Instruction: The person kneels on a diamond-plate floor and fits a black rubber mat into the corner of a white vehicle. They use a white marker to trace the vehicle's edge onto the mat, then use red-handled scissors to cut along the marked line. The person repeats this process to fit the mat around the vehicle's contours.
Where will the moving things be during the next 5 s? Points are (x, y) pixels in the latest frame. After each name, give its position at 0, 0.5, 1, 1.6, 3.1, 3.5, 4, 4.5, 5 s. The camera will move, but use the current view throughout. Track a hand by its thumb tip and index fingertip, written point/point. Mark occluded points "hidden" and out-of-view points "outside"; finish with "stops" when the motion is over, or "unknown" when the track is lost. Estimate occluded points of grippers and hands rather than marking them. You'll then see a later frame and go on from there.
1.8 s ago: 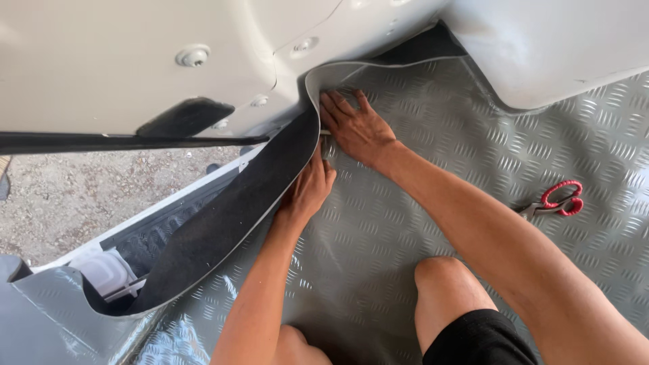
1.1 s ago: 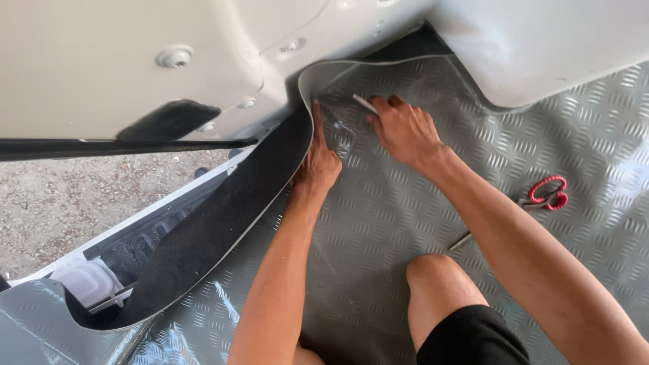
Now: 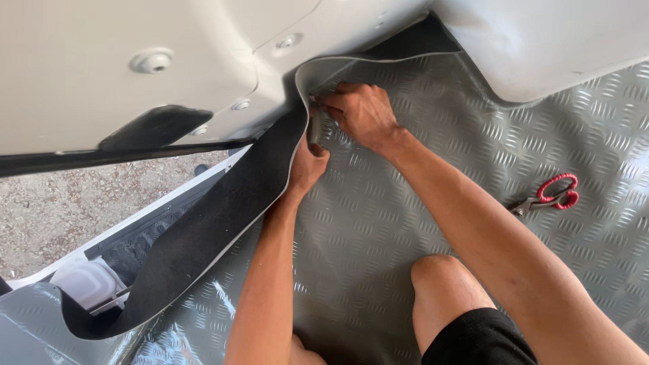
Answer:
white marker: (316, 100) (321, 94) (350, 97) (385, 102) (393, 98) (377, 107) (328, 111) (322, 110) (319, 140)
left hand: (319, 145)/(309, 110) (317, 146)/(313, 113) (315, 145)/(312, 115) (324, 143)/(315, 108) (325, 197)/(308, 173) (301, 144)/(286, 118) (311, 151)/(309, 109) (303, 153)/(297, 112) (295, 153)/(297, 125)
right hand: (327, 106)/(319, 97) (341, 109)/(331, 97) (383, 76)/(383, 73) (392, 118)/(389, 98) (399, 115)/(395, 92) (382, 123)/(377, 105) (336, 118)/(333, 106) (332, 116)/(328, 104) (340, 129)/(313, 109)

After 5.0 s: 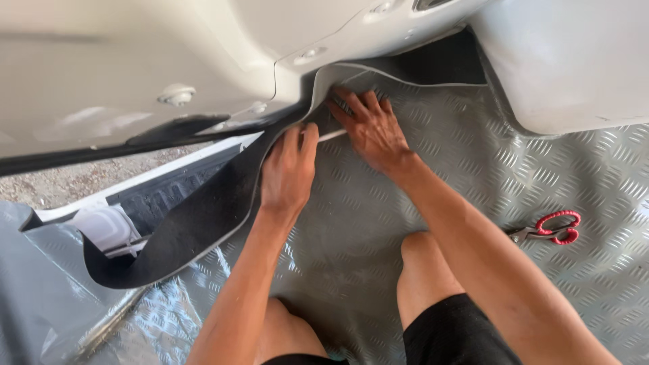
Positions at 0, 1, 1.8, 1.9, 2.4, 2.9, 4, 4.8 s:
gray diamond-pattern rubber mat with black underside: (355, 218) (352, 218) (353, 212) (351, 212) (349, 219) (341, 234) (326, 245) (338, 235)
white marker: (334, 135) (330, 132) (348, 112) (344, 106) (325, 114) (312, 120) (303, 123) hidden
left hand: (308, 147)/(313, 121) (301, 124)/(299, 118) (307, 106)/(307, 90) (306, 104)/(305, 92) (301, 102)/(306, 102) (305, 130)/(300, 117) (256, 131)/(255, 128) (245, 133)/(251, 131)
right hand: (356, 127)/(332, 103) (356, 128)/(334, 99) (357, 126)/(355, 105) (357, 121)/(352, 104) (343, 123)/(325, 111) (325, 132)/(315, 116) (315, 137)/(299, 121) (346, 121)/(331, 100)

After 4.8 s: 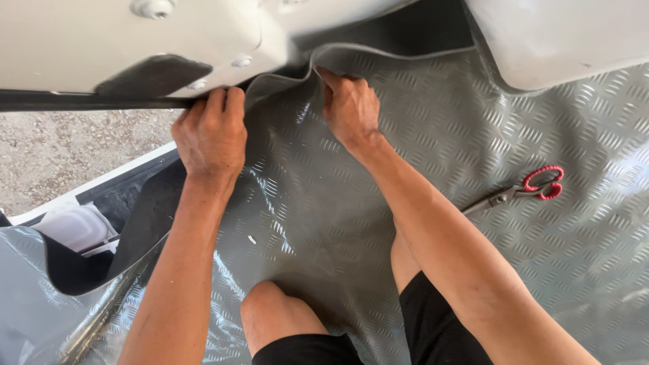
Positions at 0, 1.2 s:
gray diamond-pattern rubber mat with black underside: (330, 208) (369, 172)
left hand: (226, 105)/(232, 101) (385, 75)/(402, 45)
right hand: (329, 91)/(314, 70) (495, 154)/(485, 143)

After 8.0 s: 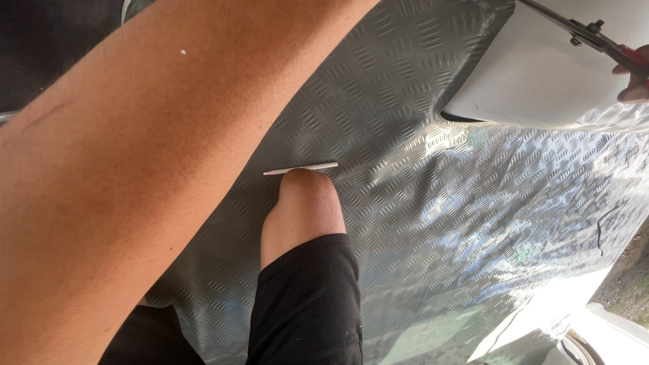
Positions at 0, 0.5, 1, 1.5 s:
gray diamond-pattern rubber mat with black underside: hidden hidden (352, 140) (341, 128)
red-handled scissors: (593, 38) (592, 28) (527, 43) (502, 38)
right hand: (590, 89)/(597, 74) (579, 90)/(580, 84) (559, 81)/(552, 73) (542, 78)/(536, 63)

